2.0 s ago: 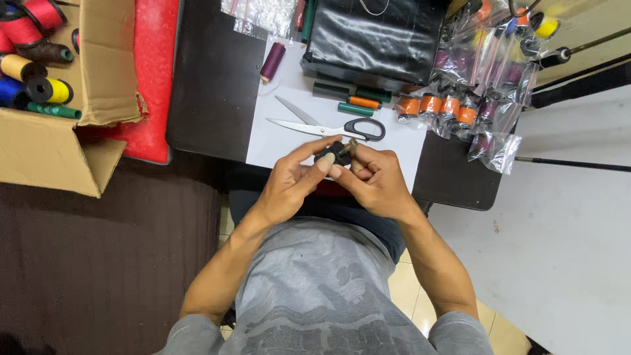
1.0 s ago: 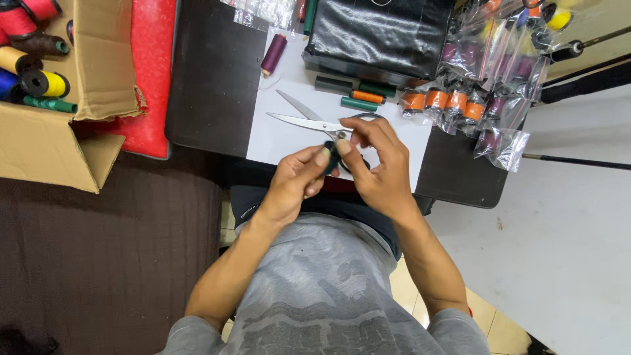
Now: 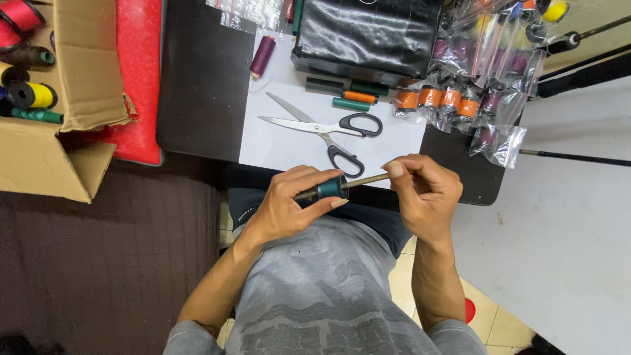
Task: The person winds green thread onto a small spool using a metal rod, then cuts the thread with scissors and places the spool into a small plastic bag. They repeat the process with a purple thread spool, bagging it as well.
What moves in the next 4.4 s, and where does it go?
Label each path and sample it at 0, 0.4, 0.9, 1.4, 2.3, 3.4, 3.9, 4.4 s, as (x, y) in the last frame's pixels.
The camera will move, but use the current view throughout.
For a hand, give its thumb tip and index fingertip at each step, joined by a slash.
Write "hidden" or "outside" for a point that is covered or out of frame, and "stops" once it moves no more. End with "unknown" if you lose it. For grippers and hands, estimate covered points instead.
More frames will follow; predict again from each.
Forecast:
green thread spool: (332, 188) (332, 191) (288, 188) (288, 191) (265, 169) (256, 168) (253, 169) (285, 176)
brass metal rod: (357, 182) (361, 187) (428, 158) (411, 130) stops
black-handled scissors: (321, 129) (321, 129) (321, 129) (321, 129) (323, 132) (329, 207) (340, 198) (336, 138)
left hand: (342, 200)/(343, 171) (342, 203)/(346, 175) (293, 198)/(295, 173) (282, 203)/(300, 175) (251, 172)/(280, 155) (244, 178)/(265, 153) (240, 175)/(267, 155) (287, 186)/(291, 163)
right hand: (392, 162)/(388, 171) (406, 170)/(396, 176) (488, 171)/(472, 171) (437, 156)/(438, 150) (357, 166)/(347, 130) (365, 237)/(335, 214) (360, 238)/(335, 195) (354, 167)/(357, 134)

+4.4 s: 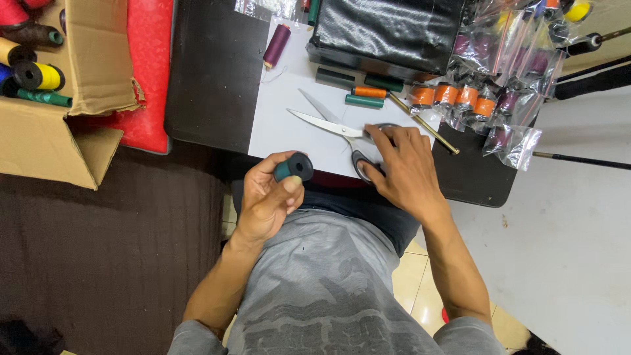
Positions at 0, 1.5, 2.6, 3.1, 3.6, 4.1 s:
green thread spool: (294, 170) (344, 172) (384, 131) (389, 133) stops
black-handled scissors: (346, 132) (337, 116) stops
left hand: (295, 179)/(300, 156) (334, 187)/(327, 147) (274, 136)/(277, 129) (275, 137)/(279, 132) (241, 30)/(242, 30) outside
right hand: (362, 163)/(368, 129) (333, 181)/(342, 157) (374, 138)/(394, 122) (376, 138)/(396, 125) stops

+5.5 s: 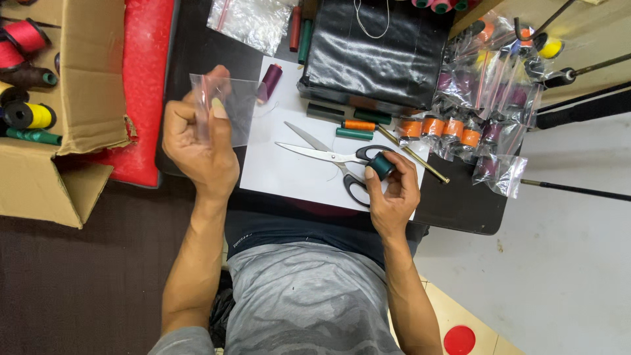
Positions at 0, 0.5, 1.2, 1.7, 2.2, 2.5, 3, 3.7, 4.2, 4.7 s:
green thread spool: (381, 166) (324, 176) stops
small clear zip bag: (225, 106) (273, 160) (326, 163) (331, 170) (336, 176) (341, 169) (338, 175) (335, 182) (316, 182) (286, 167)
left hand: (221, 105)/(218, 123) (278, 165)/(267, 180) (328, 163)/(327, 140) (344, 162)/(358, 149) (346, 189)/(353, 145) (352, 174)/(358, 137) (352, 176)/(356, 140) (339, 207)/(350, 164) (326, 204)/(331, 167) (301, 183)/(304, 143)
right hand: (368, 169)/(389, 154) (322, 184)/(321, 163) (342, 176)/(353, 151) (340, 160)/(344, 143) (346, 162)/(345, 143) (354, 155)/(360, 154) (350, 164)/(337, 165) (331, 182)/(328, 177) (331, 185)/(324, 178) (318, 182)/(324, 154)

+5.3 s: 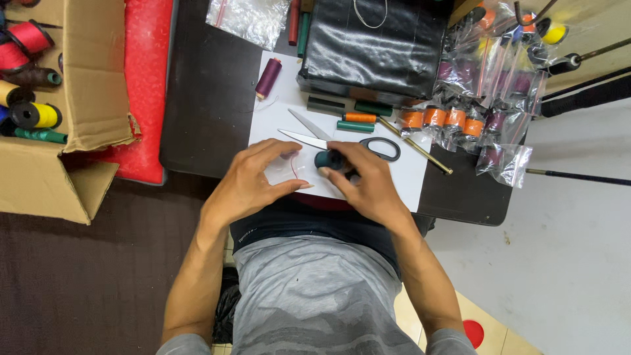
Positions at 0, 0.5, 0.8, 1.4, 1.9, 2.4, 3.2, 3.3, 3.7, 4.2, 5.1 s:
green thread spool: (329, 161) (359, 155) (365, 169) (349, 170) (344, 161) (339, 169) (341, 168) (341, 168) (340, 169) (337, 175) (335, 184)
small clear zip bag: (288, 168) (317, 196) (316, 182) (317, 180) (320, 174) (327, 173) (333, 173) (333, 173) (334, 174) (335, 177) (332, 185)
left hand: (303, 187)/(304, 150) (336, 224)/(341, 179) (339, 206)/(338, 160) (348, 199)/(340, 144) (347, 194)/(340, 138) (351, 194)/(349, 140) (362, 195)/(357, 132) (362, 195)/(357, 131) (361, 195)/(356, 134) (358, 194)/(361, 142) (337, 169)/(345, 139)
right hand: (325, 171)/(328, 145) (361, 165)/(366, 137) (368, 178)/(371, 148) (354, 171)/(356, 146) (345, 170)/(355, 141) (351, 167)/(353, 150) (359, 156)/(362, 156) (358, 159)/(361, 160) (357, 159)/(357, 166) (359, 179)/(352, 166) (354, 175)/(351, 154)

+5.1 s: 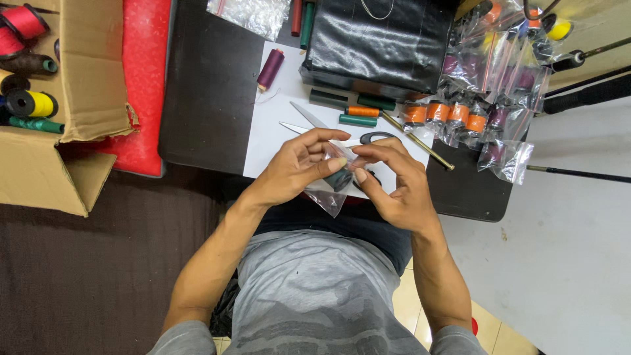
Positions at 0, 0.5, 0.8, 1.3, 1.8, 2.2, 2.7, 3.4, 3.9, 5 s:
green thread spool: (337, 178) (330, 178) (330, 165) (332, 165) (337, 172) (338, 175) (345, 187) (337, 185) (332, 184) (333, 181)
small clear zip bag: (334, 179) (335, 170) (338, 164) (342, 161) (346, 167) (346, 171) (348, 181) (349, 182) (341, 178) (349, 173)
left hand: (340, 163)/(348, 132) (345, 153)/(342, 128) (349, 178)/(352, 147) (349, 180)/(350, 151) (341, 162)/(343, 148) (336, 159)/(337, 150) (346, 166)/(355, 161) (343, 172)/(344, 167) (333, 159)/(336, 165) (344, 189)/(343, 164)
right hand: (356, 169)/(354, 148) (350, 168)/(353, 139) (359, 162)/(366, 140) (360, 161)/(376, 129) (362, 163)/(366, 161) (369, 164)/(369, 164) (360, 167)/(356, 168) (350, 174)/(347, 177) (359, 173)/(362, 181) (385, 165)/(383, 151)

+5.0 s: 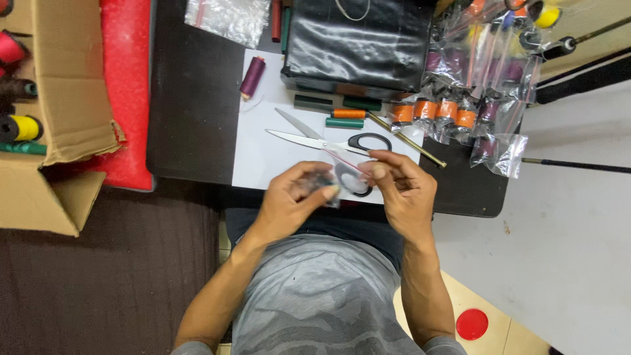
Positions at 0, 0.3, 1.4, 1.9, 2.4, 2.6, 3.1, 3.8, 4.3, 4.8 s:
green thread spool: (323, 185) (235, 126) (205, 39) (202, 39) (206, 42) (204, 41) (194, 44) stops
small clear zip bag: (338, 177) (240, 105) (205, 41) (204, 41) (208, 44) (206, 43) (198, 47) stops
bagged purple spool: (498, 153) (498, 153) (498, 151) (497, 153) (498, 154) (496, 153) (493, 159) (352, 165) (358, 169) (354, 176)
long purple thread roll: (252, 77) (252, 77) (252, 77) (252, 77) (252, 77) (252, 77) (252, 77) (256, 77) (277, 89) (277, 91)
left hand: (334, 193)/(332, 168) (250, 118)/(240, 108) (188, 26)/(177, 22) (174, 29)/(179, 27) (198, 36)/(177, 24) (188, 33)/(178, 27) (214, 42)/(176, 22) (266, 83)/(252, 62) (270, 96)/(260, 78) (231, 50)/(204, 23)
right hand: (373, 167)/(370, 153) (454, 172)/(448, 165) (512, 154)/(520, 161) (509, 163)/(521, 165) (520, 164)/(516, 166) (508, 163)/(508, 165) (524, 169)/(516, 170) (386, 165)/(381, 161) (388, 167)/(385, 161) (385, 173)/(380, 166)

